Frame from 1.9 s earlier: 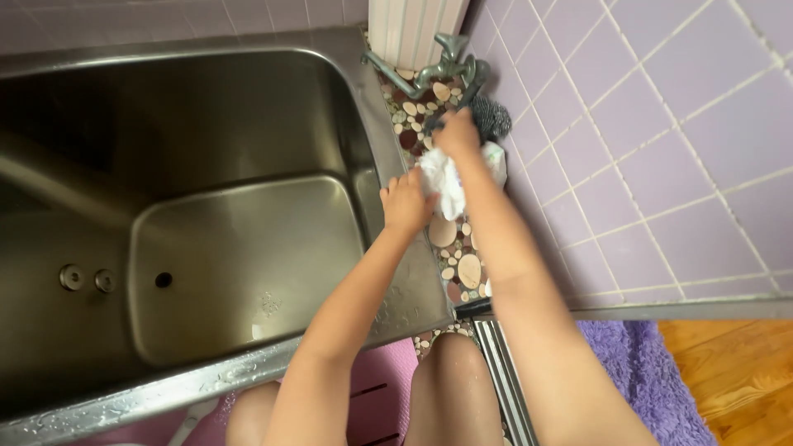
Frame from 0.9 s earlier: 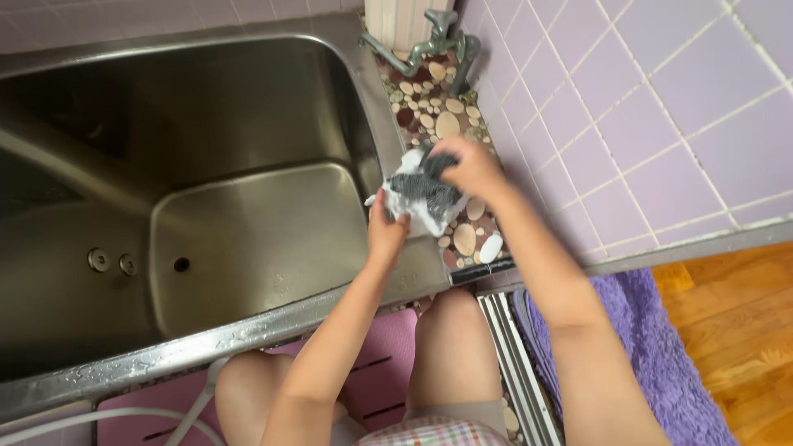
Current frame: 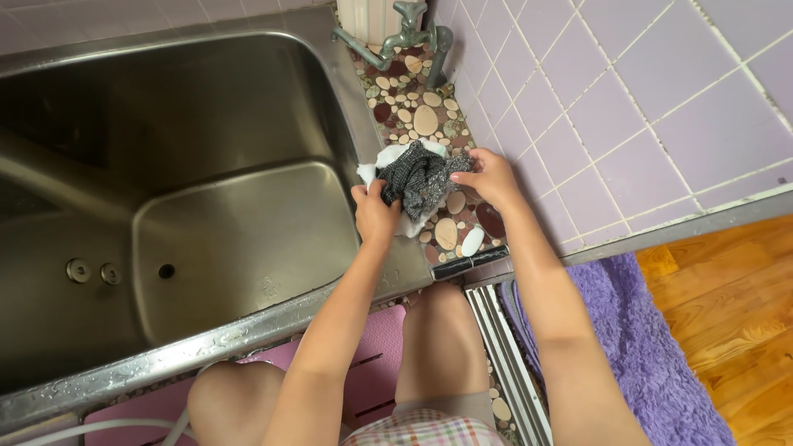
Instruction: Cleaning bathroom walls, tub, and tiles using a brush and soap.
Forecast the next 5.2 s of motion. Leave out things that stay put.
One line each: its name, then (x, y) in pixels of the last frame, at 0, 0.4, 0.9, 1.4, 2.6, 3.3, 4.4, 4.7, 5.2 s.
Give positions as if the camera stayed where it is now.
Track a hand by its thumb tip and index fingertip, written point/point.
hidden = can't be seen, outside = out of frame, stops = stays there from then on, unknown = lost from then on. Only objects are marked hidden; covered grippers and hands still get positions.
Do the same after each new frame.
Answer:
dark gray mesh cloth: (418, 177) (397, 183) (406, 184) (452, 237) (510, 268) hidden hidden (466, 232) (517, 306)
white diaper: (404, 186) (410, 165) (400, 195) (444, 196) (507, 260) (431, 207) (420, 216) (452, 237) (458, 253)
left hand: (398, 202)/(384, 185) (406, 198)/(381, 171) (372, 215)/(382, 210) (429, 210)/(430, 200) (461, 278)/(507, 215) (423, 200)/(405, 185) (414, 204)/(396, 192) (434, 243)/(441, 212) (430, 276)/(455, 273)
right hand: (454, 182)/(469, 150) (401, 181)/(400, 168) (426, 177)/(435, 143) (430, 221)/(443, 174) (491, 279)/(505, 228) (458, 233)/(459, 226) (442, 260)/(445, 257) (455, 212)/(460, 207) (452, 272)/(436, 213)

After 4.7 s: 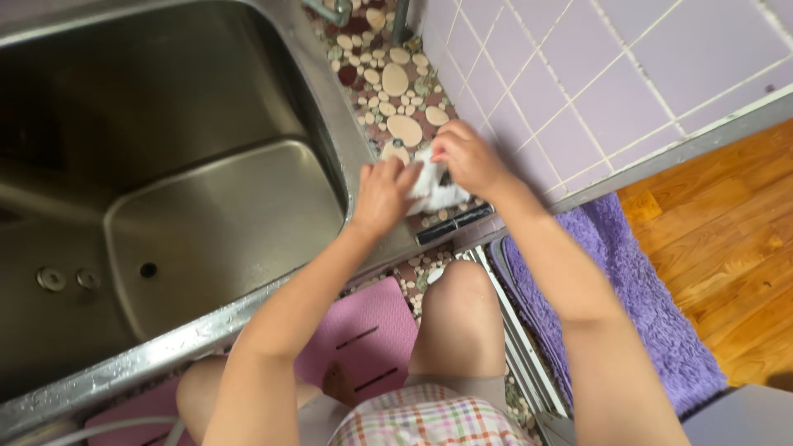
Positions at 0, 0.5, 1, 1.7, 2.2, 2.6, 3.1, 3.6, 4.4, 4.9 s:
dark gray mesh cloth: (446, 180) (490, 251) (529, 317) (519, 269) stops
white diaper: (431, 183) (411, 201) (520, 286) (540, 267) stops
white soap bar: (435, 275) (435, 275) (435, 275) (435, 275) (432, 277) (429, 280) (430, 279) (467, 224) (430, 178) (416, 226)
left hand: (415, 196)/(419, 162) (413, 228)/(437, 222) (515, 274)/(548, 270) (414, 204)/(430, 182) (375, 179)/(389, 156) (394, 153)/(400, 129) (409, 135)/(412, 126) (427, 128)/(431, 124) (381, 120)/(382, 115) (163, 247)/(167, 233)
right hand: (433, 160)/(437, 155) (436, 222)/(415, 165) (543, 291)/(531, 256) (511, 267)/(520, 263) (443, 282)/(434, 264) (438, 283)/(432, 267) (428, 284)/(428, 273) (465, 224)/(454, 214) (419, 176)/(422, 163) (405, 200)/(402, 208)

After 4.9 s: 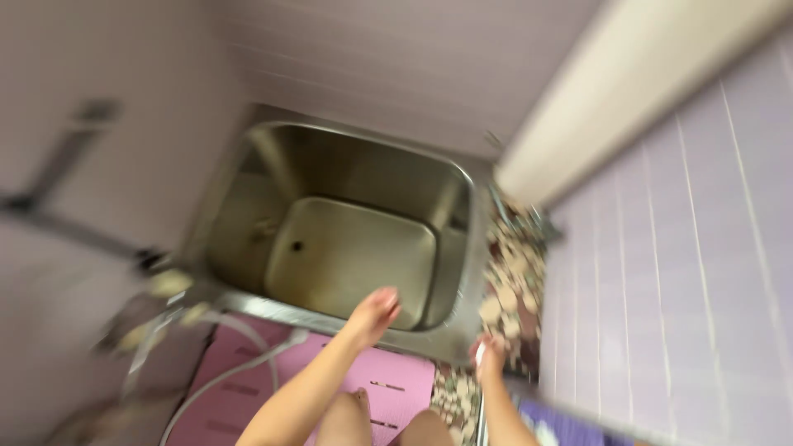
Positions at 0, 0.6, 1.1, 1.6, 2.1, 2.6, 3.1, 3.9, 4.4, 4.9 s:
white soap bar: (481, 354) outside hidden hidden hidden hidden hidden hidden hidden hidden
small dark scrap: hidden hidden outside outside (512, 415) hidden hidden hidden hidden hidden
left hand: (390, 300)/(392, 293) outside outside outside (508, 421)/(507, 412) outside/(556, 437) (533, 379)/(545, 371) (533, 380)/(538, 368) (496, 373)/(503, 370) (288, 371)/(280, 363)
right hand: (484, 335)/(479, 338) outside outside outside (515, 413)/(504, 394) outside outside (547, 444)/(547, 440) (508, 405)/(509, 405) (400, 333)/(400, 325)

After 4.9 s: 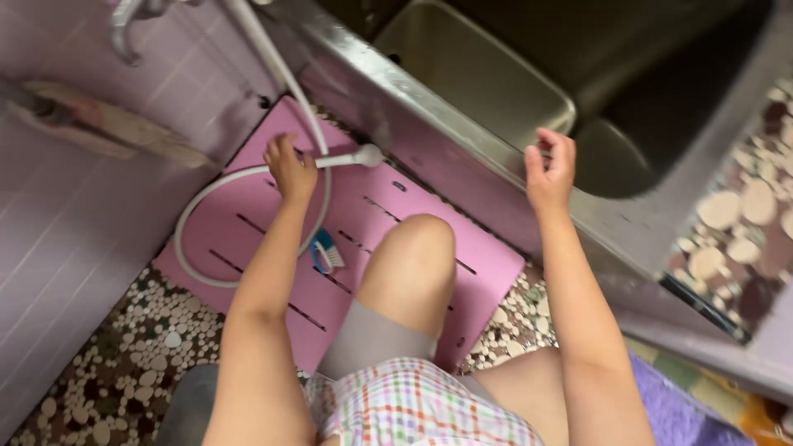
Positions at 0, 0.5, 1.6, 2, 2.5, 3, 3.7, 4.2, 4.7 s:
white shower head with hose: (359, 157) (355, 166) (477, 169) (570, 171) (597, 199) (643, 223) (758, 245) (650, 148) (604, 152)
blue and white scrub brush: (326, 253) hidden (322, 257) (394, 138) (604, 201) (730, 283) outside stops
left hand: (311, 154)/(300, 133) (324, 172)/(325, 149) (319, 269)/(307, 253) (438, 262)/(438, 211) (609, 282)/(612, 255) (707, 298)/(633, 280) outside/(735, 317) (591, 143)/(577, 127) outside
right hand: (532, 148)/(540, 133) (536, 149)/(547, 138) (419, 201)/(424, 166) (553, 200)/(552, 184) (619, 261)/(658, 219) (781, 266)/outside outside (691, 159)/(692, 150) (623, 150)/(640, 143)

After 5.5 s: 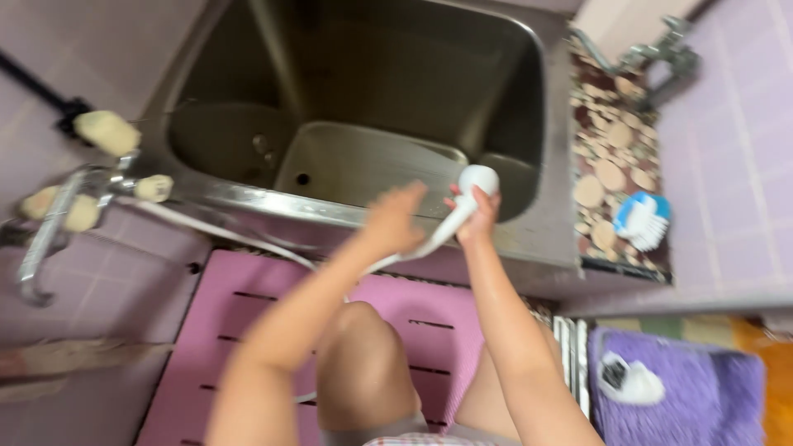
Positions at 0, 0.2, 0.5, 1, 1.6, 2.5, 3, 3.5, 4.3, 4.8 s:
white shower head with hose: (472, 191) (486, 192) (513, 184) (513, 174) (529, 160) (577, 172) (560, 187) (544, 187) (536, 180) (537, 163)
blue and white scrub brush: (643, 219) (643, 219) (643, 219) (643, 219) (643, 219) (643, 219) (643, 219) (545, 211) (560, 218) (616, 187)
left hand: (409, 231)/(412, 183) (468, 231)/(469, 200) (494, 223)/(488, 193) (500, 212)/(493, 183) (524, 202)/(514, 169) (536, 221)/(514, 213) (510, 235)/(501, 222) (504, 239)/(494, 232) (497, 223)/(485, 219) (505, 219)/(496, 215)
right hand: (476, 188)/(487, 179) (520, 185)/(495, 170) (530, 158)/(502, 160) (529, 151)/(509, 150) (558, 167)/(533, 154) (603, 179)/(580, 164) (568, 198)/(573, 185) (588, 201)/(594, 197) (559, 225)/(580, 206) (599, 200)/(621, 179)

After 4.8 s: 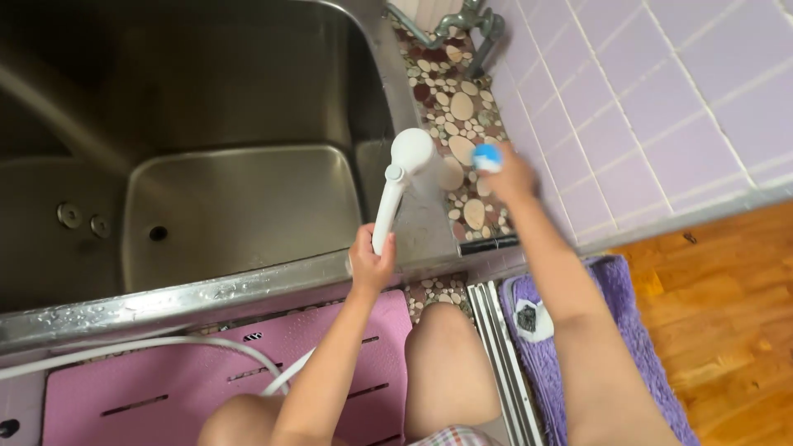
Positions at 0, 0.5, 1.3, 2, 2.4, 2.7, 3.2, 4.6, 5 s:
white shower head with hose: (404, 162) (381, 147) (470, 116) (551, 121) (582, 121) (559, 132) (524, 145) (468, 131) (477, 141)
blue and white scrub brush: (488, 159) (449, 97) (789, 13) (584, 170) outside (666, 110) (605, 229) (570, 244) (569, 200)
left hand: (391, 233)/(381, 229) (381, 224)/(370, 220) (446, 223)/(432, 212) (499, 232)/(485, 213) (511, 241)/(501, 217) (493, 238)/(481, 216) (467, 225)/(462, 215) (449, 223)/(437, 216) (456, 230)/(444, 219)
right hand: (477, 175)/(490, 148) (445, 120)/(455, 96) (729, 57)/(766, 24) (570, 160)/(570, 139) (698, 44)/(704, 25) (612, 158)/(614, 142) (613, 210)/(601, 196) (590, 257)/(587, 243) (556, 223)/(565, 212)

